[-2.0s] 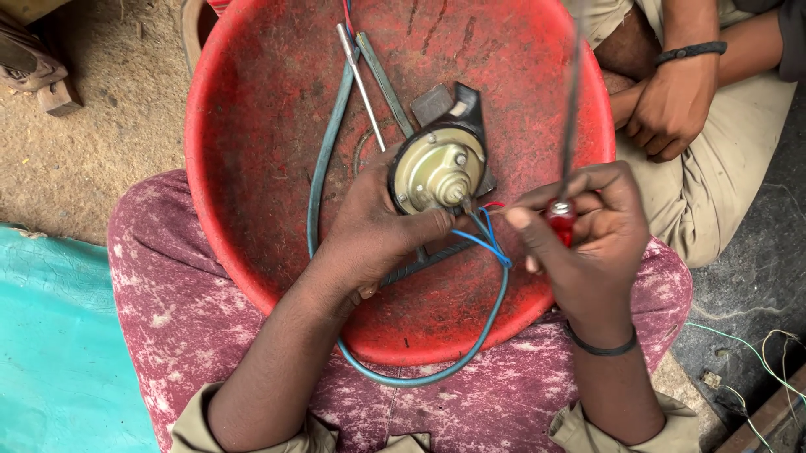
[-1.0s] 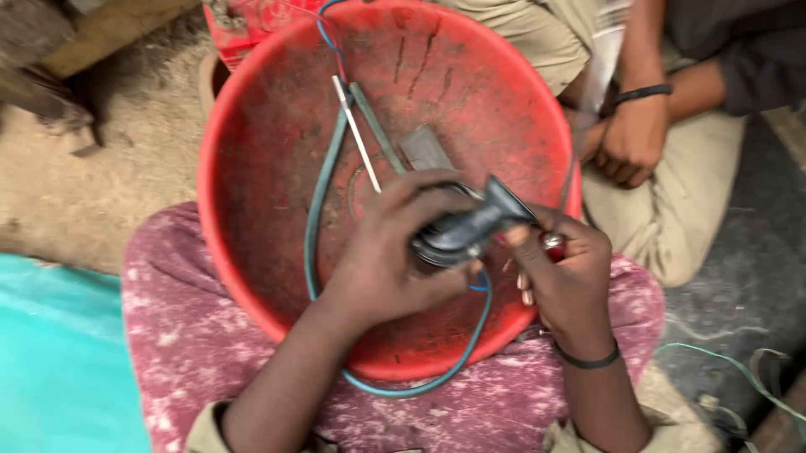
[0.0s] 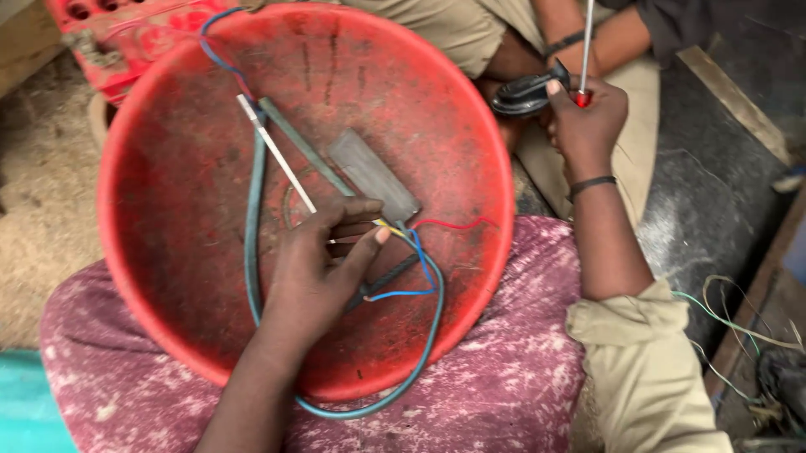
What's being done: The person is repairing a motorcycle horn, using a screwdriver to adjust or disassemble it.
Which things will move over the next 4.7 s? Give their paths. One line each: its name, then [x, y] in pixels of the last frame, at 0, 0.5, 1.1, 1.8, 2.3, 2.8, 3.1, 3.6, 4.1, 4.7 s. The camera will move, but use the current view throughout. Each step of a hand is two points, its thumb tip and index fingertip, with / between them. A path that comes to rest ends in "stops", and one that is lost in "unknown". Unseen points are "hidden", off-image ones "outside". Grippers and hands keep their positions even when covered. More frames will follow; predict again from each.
black and brass motorcycle horn: [526, 94] [553, 127] [572, 134] [572, 134] hidden hidden hidden hidden hidden hidden
black and brass motorcycle horn: hidden hidden hidden [490, 103] [534, 56] [322, 225] [271, 223] [300, 220] [316, 225] [302, 220]
long red-handled screwdriver: [587, 50] [599, 55] [468, 83] [495, 70] outside [391, 140] [408, 171] [382, 175] [385, 179] [588, 198]
thin red wire lead: [453, 225] [453, 225] [453, 225] [453, 225] [453, 225] hidden hidden hidden hidden [470, 240]
thin blue wire lead: [399, 293] [399, 293] [399, 293] [399, 293] [399, 293] [399, 293] [399, 293] [381, 256] [391, 258] [389, 259]
left hand: [385, 238]/[376, 207] [378, 239]/[370, 208] [374, 239]/[366, 209] [376, 232]/[369, 206] [369, 228]/[363, 201] [366, 273]/[302, 176] [271, 234]/[274, 189] [324, 245]/[316, 204] [365, 259]/[328, 208] [353, 249]/[321, 201]
right hand: [551, 83]/[553, 92] [564, 92]/[571, 89] [460, 127]/[463, 127] [476, 112]/[490, 86] [526, 59]/[560, 31] [361, 228]/[369, 185] [421, 275]/[420, 263] [393, 270]/[398, 257] [401, 265]/[406, 256] [537, 225]/[515, 211]

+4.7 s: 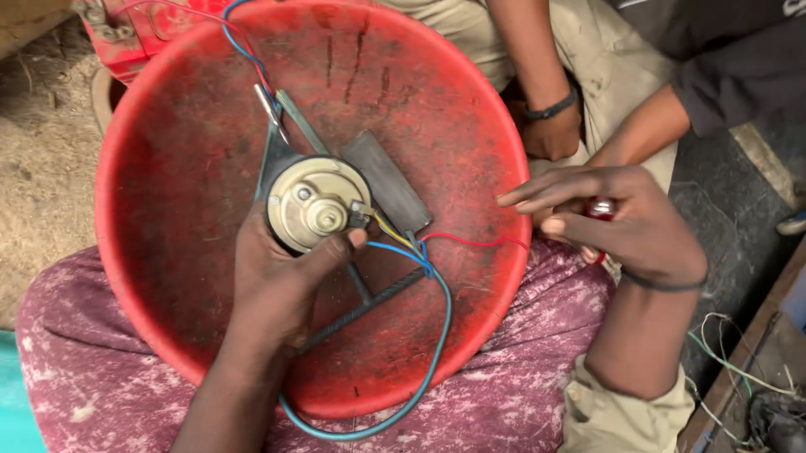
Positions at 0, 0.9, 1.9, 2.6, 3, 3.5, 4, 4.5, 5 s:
black and brass motorcycle horn: [315, 201] [345, 213] [347, 213] [287, 191] [218, 176] [217, 173] [220, 173] [219, 169] [235, 169]
long red-handled screwdriver: [602, 208] [436, 158] [422, 155] [451, 136] [441, 263] [396, 284] [392, 281] [394, 283] [406, 278]
thin red wire lead: [476, 242] hidden hidden [440, 233] [448, 247] stops
thin blue wire lead: [397, 250] [407, 274] [405, 280] [344, 276] [260, 304] stops
left hand: [363, 236]/[335, 185] [379, 251]/[351, 190] [376, 252]/[350, 190] [331, 231]/[287, 162] [273, 212]/[200, 152] [269, 212]/[193, 146] [273, 211]/[195, 152] [272, 208]/[195, 152] [272, 204]/[205, 155]
right hand: [548, 231]/[528, 214] [408, 232]/[418, 235] [406, 238]/[412, 239] [478, 218]/[466, 139] [490, 318]/[496, 287] [445, 339]/[442, 313] [443, 337]/[439, 316] [442, 342]/[436, 321] [477, 345]/[445, 316]

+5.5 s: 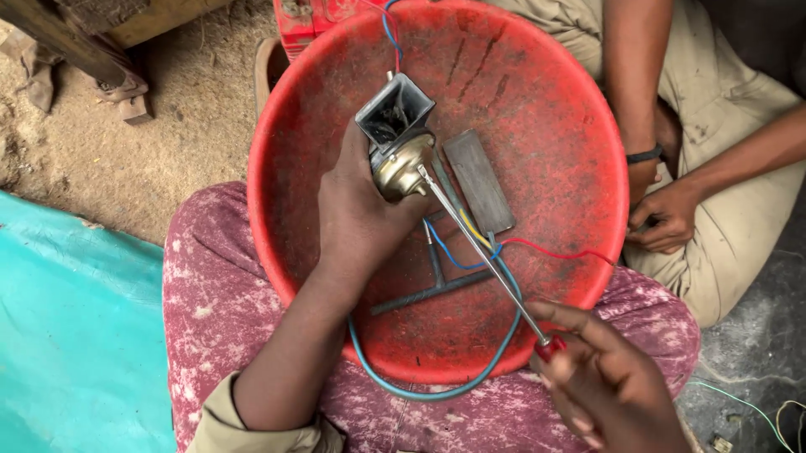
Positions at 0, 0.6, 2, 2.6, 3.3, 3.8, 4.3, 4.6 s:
black and brass motorcycle horn: [399, 146] [440, 189] [462, 208] [461, 209] [462, 209] [465, 210] [359, 137] [330, 126]
long red-handled screwdriver: [510, 292] [740, 218] [612, 171] [614, 169] [615, 168] [593, 167] [507, 258] [474, 273]
thin red wire lead: [557, 254] [545, 261] hidden hidden hidden hidden [510, 253] [510, 253]
thin blue wire lead: [451, 258] [486, 272] [499, 286] [498, 286] [498, 288] [499, 289] [432, 237] [418, 225]
left hand: [420, 195]/[383, 130] [457, 240]/[447, 150] [478, 257]/[467, 199] [478, 258]/[461, 200] [480, 255]/[457, 196] [481, 259]/[459, 202] [395, 175]/[351, 112] [375, 162]/[322, 105]
right hand: [547, 376]/[537, 323] [600, 269]/[637, 270] [506, 246]/[541, 245] [508, 249]/[544, 248] [507, 250]/[542, 249] [505, 251]/[536, 250] [524, 314]/[539, 266] [523, 328]/[535, 292]

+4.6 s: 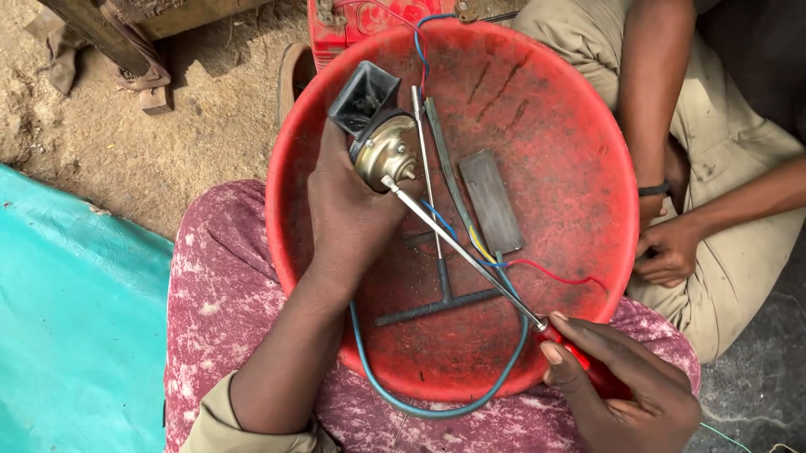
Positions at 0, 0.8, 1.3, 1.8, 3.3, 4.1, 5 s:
black and brass motorcycle horn: [379, 136] [388, 141] [402, 150] [403, 149] [478, 200] [483, 205] [487, 208]
long red-handled screwdriver: [504, 289] [515, 271] [520, 280] [525, 278] [539, 165] [526, 177] [531, 175]
thin blue wire lead: [455, 237] [455, 237] [455, 237] [455, 237] [511, 282] [518, 289] [522, 291]
left hand: [418, 174]/[373, 115] [423, 180]/[380, 102] [419, 191]/[388, 128] [425, 193]/[390, 134] [490, 252]/[490, 183] [493, 254]/[492, 197] [497, 261]/[497, 197]
right hand: [550, 348]/[565, 313] [559, 335]/[578, 304] [574, 348]/[582, 311] [579, 330]/[594, 310] [522, 254]/[530, 254] [516, 254]/[532, 262] [519, 256]/[532, 260]

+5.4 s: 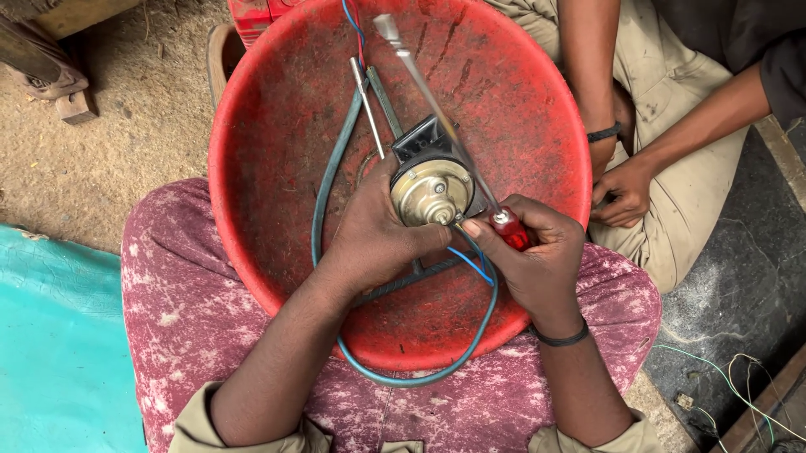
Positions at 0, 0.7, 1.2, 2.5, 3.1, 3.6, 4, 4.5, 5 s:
black and brass motorcycle horn: [432, 184] [353, 140] [291, 114] [290, 117] [293, 115] [305, 110] [301, 114] [309, 112] [304, 117]
long red-handled screwdriver: [460, 148] [481, 178] [447, 236] [453, 228] [455, 228] [458, 232] [457, 231] [463, 238] [457, 241]
thin blue wire lead: [470, 263] [366, 229] stops
left hand: [448, 236]/[436, 166] [386, 188]/[341, 117] [344, 150]/[257, 63] [348, 152]/[258, 66] [342, 153]/[263, 78] [339, 151]/[278, 98] [341, 150]/[268, 80] [340, 153]/[285, 106] [344, 154]/[283, 91]
right hand: [469, 227]/[483, 228] [496, 260]/[516, 219] [498, 288]/[502, 257] [516, 275]/[509, 249] [526, 260]/[503, 253] [530, 269]/[506, 259] [530, 270]/[508, 260] [530, 273]/[501, 259] [502, 291]/[507, 251]

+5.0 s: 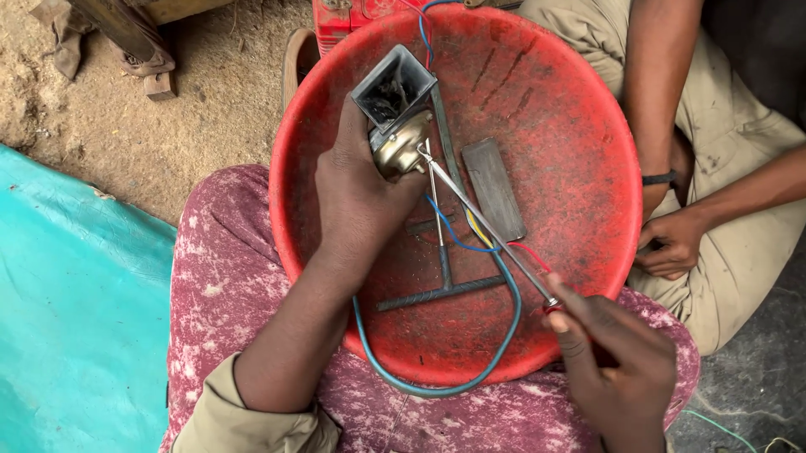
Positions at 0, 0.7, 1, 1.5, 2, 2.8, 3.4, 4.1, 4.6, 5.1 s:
black and brass motorcycle horn: [397, 121] [448, 156] [482, 183] [487, 190] [487, 195] [490, 195] [488, 197] [491, 196] [500, 203] [497, 203]
long red-handled screwdriver: [515, 258] [688, 198] [597, 158] [570, 149] [553, 147] [550, 144] [540, 144] [545, 148] stops
thin blue wire lead: [455, 235] [512, 242] [533, 261] [532, 261] [530, 268] [530, 267] [527, 268] [533, 267] [544, 273] [541, 274]
left hand: [424, 159]/[385, 95] [463, 208]/[461, 142] [492, 237]/[499, 164] [496, 242]/[500, 174] [495, 243]/[497, 180] [497, 244]/[494, 184] [503, 245]/[499, 188] [503, 248]/[499, 189] [513, 261]/[522, 201] [512, 259]/[520, 201]
right hand: [553, 315]/[565, 276] [599, 290]/[623, 288] [549, 249]/[554, 248] [526, 240]/[536, 247] [520, 240]/[534, 248] [525, 241]/[535, 248] [521, 244]/[532, 250] [530, 245]/[528, 240] [532, 248]/[530, 250] [529, 248]/[529, 251]

